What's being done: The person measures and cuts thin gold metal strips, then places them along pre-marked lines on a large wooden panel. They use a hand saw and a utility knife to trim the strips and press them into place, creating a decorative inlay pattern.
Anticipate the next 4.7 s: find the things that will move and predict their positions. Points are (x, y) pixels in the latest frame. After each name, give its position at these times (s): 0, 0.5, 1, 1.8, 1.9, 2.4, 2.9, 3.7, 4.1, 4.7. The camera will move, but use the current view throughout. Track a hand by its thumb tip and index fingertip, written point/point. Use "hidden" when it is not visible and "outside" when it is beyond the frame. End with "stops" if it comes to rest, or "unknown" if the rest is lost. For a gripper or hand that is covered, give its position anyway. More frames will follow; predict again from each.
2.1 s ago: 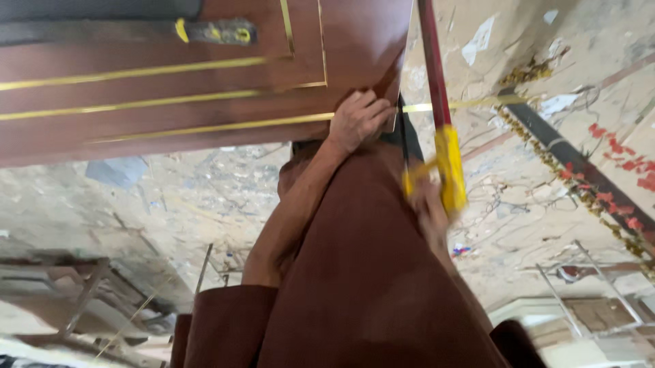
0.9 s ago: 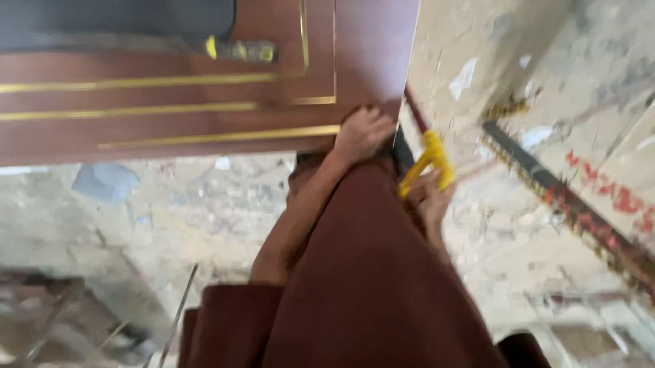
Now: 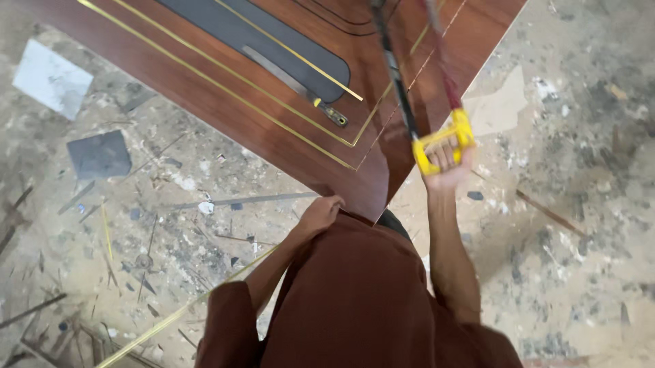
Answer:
hacksaw with yellow handle and red frame: (425, 82) (326, 28) (313, 17) (324, 27) stops
thin gold metal strip: (194, 302) hidden hidden (394, 129) (361, 181) (424, 82) (413, 77) (419, 75) (418, 75) (415, 83)
left hand: (338, 204)/(343, 201) (309, 263)/(307, 255) (316, 237)/(322, 241) (524, 175)/(506, 130) (366, 345)/(376, 293) (363, 167)/(355, 178) (358, 161)/(343, 175) (353, 163)/(345, 172) (352, 164)/(344, 172) (352, 171)/(347, 179)
right hand: (477, 139)/(457, 145) (398, 13)/(382, 37) (377, 16)/(373, 38) (360, 157)/(351, 131) (374, 131)/(365, 96) (419, 87)/(423, 82) (402, 88)/(406, 80) (402, 95)/(407, 87) (403, 94)/(405, 87) (427, 67)/(423, 52)

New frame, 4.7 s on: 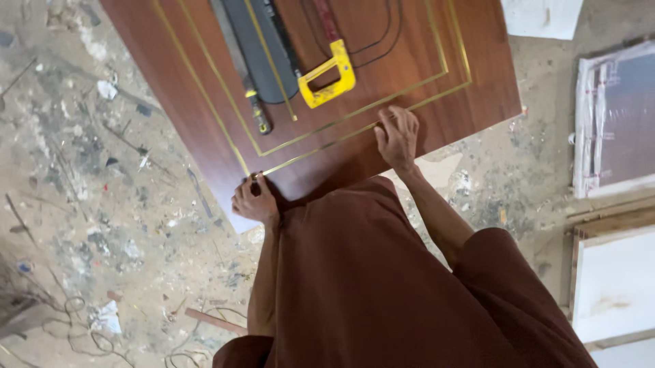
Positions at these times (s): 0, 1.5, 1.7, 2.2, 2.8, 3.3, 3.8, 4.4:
thin gold metal strip: (269, 58) (269, 58) (269, 58) (269, 58) (215, 26) outside (85, 48) outside
left hand: (258, 171)/(250, 175) (278, 171)/(280, 168) (441, 327)/(440, 302) outside/(456, 355) outside (77, 293)/(100, 295) (20, 140)/(9, 136) outside
right hand: (376, 128)/(381, 113) (406, 105)/(412, 84) (323, 133)/(321, 124) (287, 170)/(275, 156) (293, 89)/(296, 81) (311, 77)/(309, 86) (185, 103)/(182, 108) (147, 53)/(139, 51)

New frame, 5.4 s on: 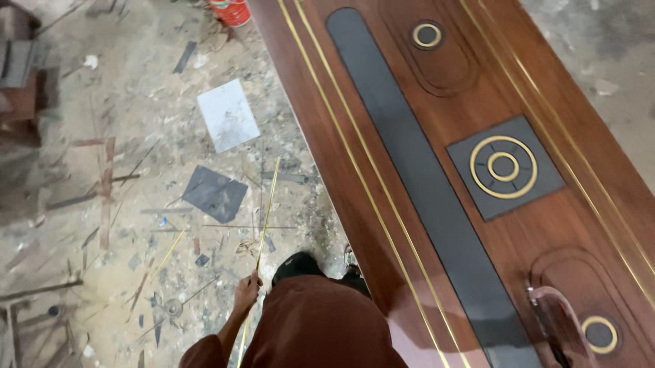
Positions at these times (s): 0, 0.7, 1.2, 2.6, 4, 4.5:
hacksaw with yellow handle and red frame: (561, 332) (358, 165) (329, 117) outside outside outside
thin gold metal strip: (258, 266) (209, 196) (168, 102) outside outside outside
left hand: (257, 264)/(265, 281) (223, 212)/(235, 224) (184, 123)/(197, 136) outside outside outside
right hand: (530, 327)/(541, 312) (349, 180)/(360, 172) (332, 127)/(343, 127) (367, 47)/(377, 50) outside outside

